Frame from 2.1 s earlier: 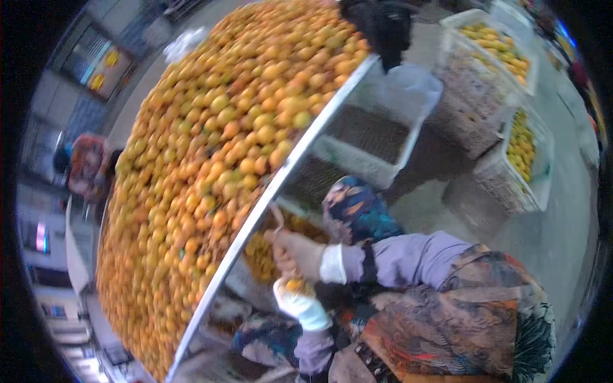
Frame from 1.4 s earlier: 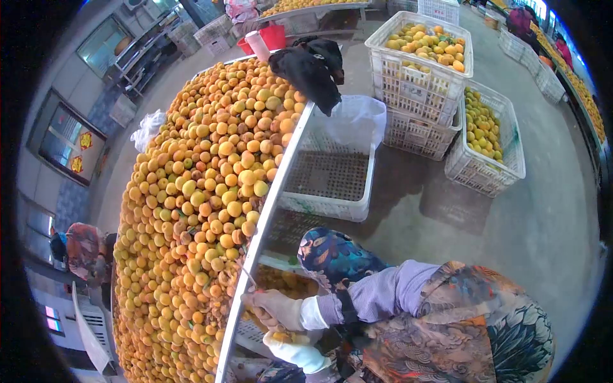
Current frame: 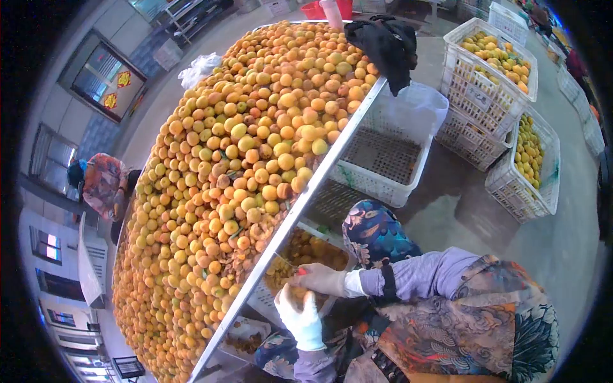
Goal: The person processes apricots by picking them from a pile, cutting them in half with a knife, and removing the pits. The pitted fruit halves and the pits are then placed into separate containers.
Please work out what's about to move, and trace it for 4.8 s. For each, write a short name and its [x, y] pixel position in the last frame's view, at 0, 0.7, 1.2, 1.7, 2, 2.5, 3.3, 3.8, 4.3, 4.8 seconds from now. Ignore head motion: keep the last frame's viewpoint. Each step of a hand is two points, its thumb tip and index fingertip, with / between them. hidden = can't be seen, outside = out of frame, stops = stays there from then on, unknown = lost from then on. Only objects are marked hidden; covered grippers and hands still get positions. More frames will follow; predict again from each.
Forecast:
red-handled curved knife: [298, 269] [296, 271] [294, 274] [292, 259] [301, 249] [296, 258] [280, 255] [280, 252] [278, 266] [282, 266]
left hand: [308, 295]/[288, 286] [296, 294]/[287, 286] [275, 299]/[274, 293] [224, 290]/[219, 284] [224, 276]/[209, 263] [364, 303]/[331, 267] [183, 277]/[165, 276] [186, 254]/[175, 252] [187, 243]/[176, 248] [201, 250]/[185, 249]
right hand: [287, 279]/[293, 284] [290, 283]/[298, 284] [289, 286]/[294, 283] [287, 272]/[291, 266] [295, 262]/[297, 261] [290, 267]/[293, 270] [277, 267]/[280, 271] [276, 264]/[279, 270] [274, 277]/[278, 281] [278, 276]/[283, 277]

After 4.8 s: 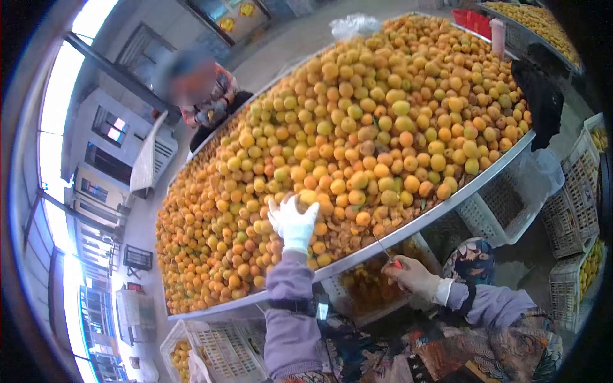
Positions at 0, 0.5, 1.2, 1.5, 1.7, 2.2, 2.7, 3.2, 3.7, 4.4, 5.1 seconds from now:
red-handled curved knife: [394, 261] [402, 273] [396, 310] [398, 312] [399, 312] [400, 309] [398, 307] [397, 304] [395, 302] [394, 298] [395, 296]
yellow-orange apricot: [299, 204] [358, 274] [374, 302] [378, 302] [379, 303] [381, 298] [378, 292] [380, 288] [380, 290] [386, 290] [387, 288]
left hand: [316, 206]/[296, 196] [358, 282]/[352, 260] [381, 311]/[368, 284] [386, 311]/[375, 285] [386, 312]/[375, 287] [382, 307]/[378, 285] [381, 300]/[374, 280] [380, 295]/[380, 278] [380, 297]/[377, 278] [375, 293]/[391, 285] [379, 289]/[392, 286]
right hand: [386, 269]/[387, 271] [404, 279]/[397, 289] [398, 316]/[397, 327] [398, 318]/[398, 329] [399, 319]/[400, 329] [401, 315]/[399, 326] [398, 310]/[393, 317] [397, 311]/[391, 317] [396, 306]/[394, 320] [393, 306]/[392, 318] [397, 302]/[394, 320]

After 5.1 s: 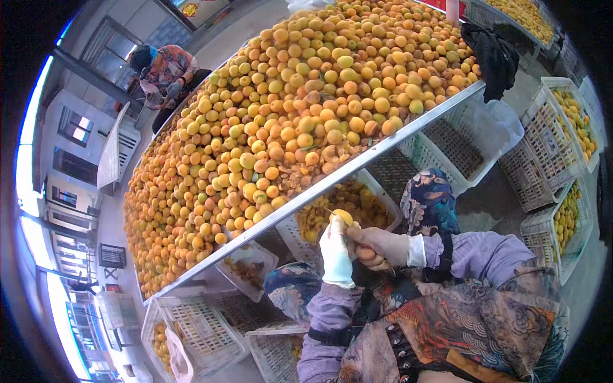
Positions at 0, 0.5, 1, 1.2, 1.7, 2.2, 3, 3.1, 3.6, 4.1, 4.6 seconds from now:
red-handled curved knife: [349, 224] [355, 211] [352, 209] [356, 205] [353, 179] [361, 183] [366, 181] [366, 183] [365, 187] [364, 211] [376, 177]
yellow-orange apricot: [341, 219] [326, 224] [335, 232] [318, 230] [339, 241] [363, 246] [366, 250] [367, 252] [367, 258] [370, 254] [377, 249]
left hand: [332, 218]/[347, 218] [329, 229]/[324, 217] [322, 232]/[325, 219] [302, 234]/[315, 217] [314, 234]/[340, 228] [342, 229]/[371, 238] [346, 230]/[378, 246] [347, 232]/[377, 250] [353, 236]/[383, 254] [357, 234]/[385, 251] [356, 227]/[384, 240]
right hand: [351, 229]/[353, 252] [353, 221]/[355, 238] [345, 220]/[345, 225] [348, 214]/[348, 218] [341, 186]/[339, 195] [344, 206]/[352, 218] [352, 196]/[359, 217] [349, 205]/[359, 222] [354, 200]/[366, 217] [348, 224]/[356, 230] [363, 185]/[372, 201]

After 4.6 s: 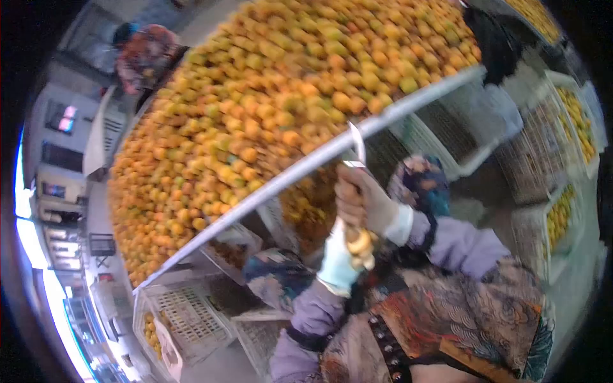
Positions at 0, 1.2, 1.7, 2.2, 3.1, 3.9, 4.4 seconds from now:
red-handled curved knife: [360, 163] [358, 86] [358, 96] [315, 148] [303, 193] [326, 215] [316, 216]
yellow-orange apricot: [359, 241] [291, 158] [281, 172] hidden hidden hidden hidden
yellow-green apricot: hidden hidden hidden hidden [273, 194] [295, 213] [294, 210]
left hand: [337, 216]/[368, 232] [282, 146]/[294, 150] [288, 170]/[283, 170] [225, 143]/[205, 137] [274, 203]/[260, 179] [290, 224]/[285, 196] [293, 222]/[291, 198]
right hand: [345, 171]/[355, 190] [340, 82]/[341, 108] [345, 97]/[345, 115] [302, 155]/[311, 152] [308, 200]/[312, 211] [323, 226]/[329, 229] [317, 226]/[318, 237]

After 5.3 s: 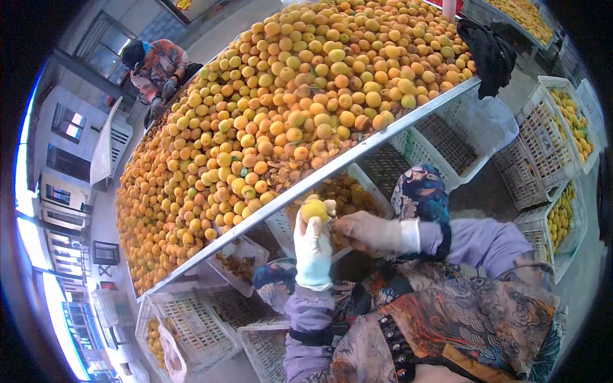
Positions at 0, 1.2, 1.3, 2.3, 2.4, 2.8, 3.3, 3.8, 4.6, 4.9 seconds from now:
red-handled curved knife: [335, 219] [343, 221] [343, 219] [351, 192] [335, 193] [332, 197] [338, 190] [333, 177] [358, 175] [370, 157]
yellow-green apricot: [314, 212] [335, 212] [334, 210] [331, 218] [337, 218] [330, 221] [318, 233] [313, 234] [348, 224] [353, 222]
left hand: [314, 220]/[318, 201] [316, 207]/[337, 206] [317, 205]/[336, 206] [332, 219]/[322, 206] [345, 221]/[324, 205] [323, 215]/[322, 211] [300, 228]/[321, 221] [293, 233]/[313, 221] [347, 222]/[340, 211] [340, 217]/[344, 208]
right hand: [336, 225]/[341, 244] [341, 222]/[342, 243] [340, 222]/[345, 244] [346, 196]/[343, 210] [339, 199]/[333, 208] [324, 204]/[326, 209] [330, 198]/[327, 203] [325, 188]/[325, 192] [337, 171]/[344, 193] [355, 155]/[366, 180]

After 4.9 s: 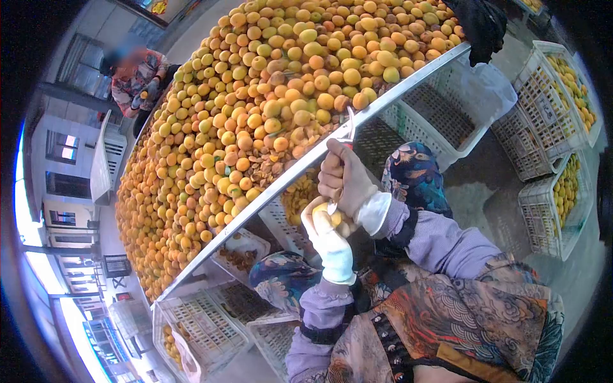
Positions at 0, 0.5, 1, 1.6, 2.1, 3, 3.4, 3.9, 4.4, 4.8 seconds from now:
red-handled curved knife: [348, 143] [350, 137] [356, 98] [326, 132] [315, 137] [311, 208] [311, 201] [315, 214] [320, 216] [325, 209]
yellow-green apricot: [332, 217] [328, 210] [271, 164] [318, 169] hidden hidden hidden hidden hidden hidden
deep orange apricot: hidden hidden hidden hidden [232, 137] [288, 207] [295, 219] [303, 220] [312, 222] [317, 219]
left hand: [319, 212]/[325, 201] [327, 208]/[326, 193] [262, 160]/[267, 157] [257, 169]/[245, 161] [241, 141]/[227, 133] [280, 215]/[280, 196] [281, 225]/[290, 205] [291, 225]/[307, 207] [293, 222]/[317, 212] [307, 216]/[319, 214]
right hand: [331, 142]/[345, 169] [334, 136]/[343, 160] [340, 97]/[343, 114] [313, 137]/[318, 145] [310, 140]/[308, 153] [315, 215]/[321, 227] [317, 202]/[318, 233] [317, 218]/[325, 238] [322, 221]/[336, 239] [325, 212]/[337, 238]

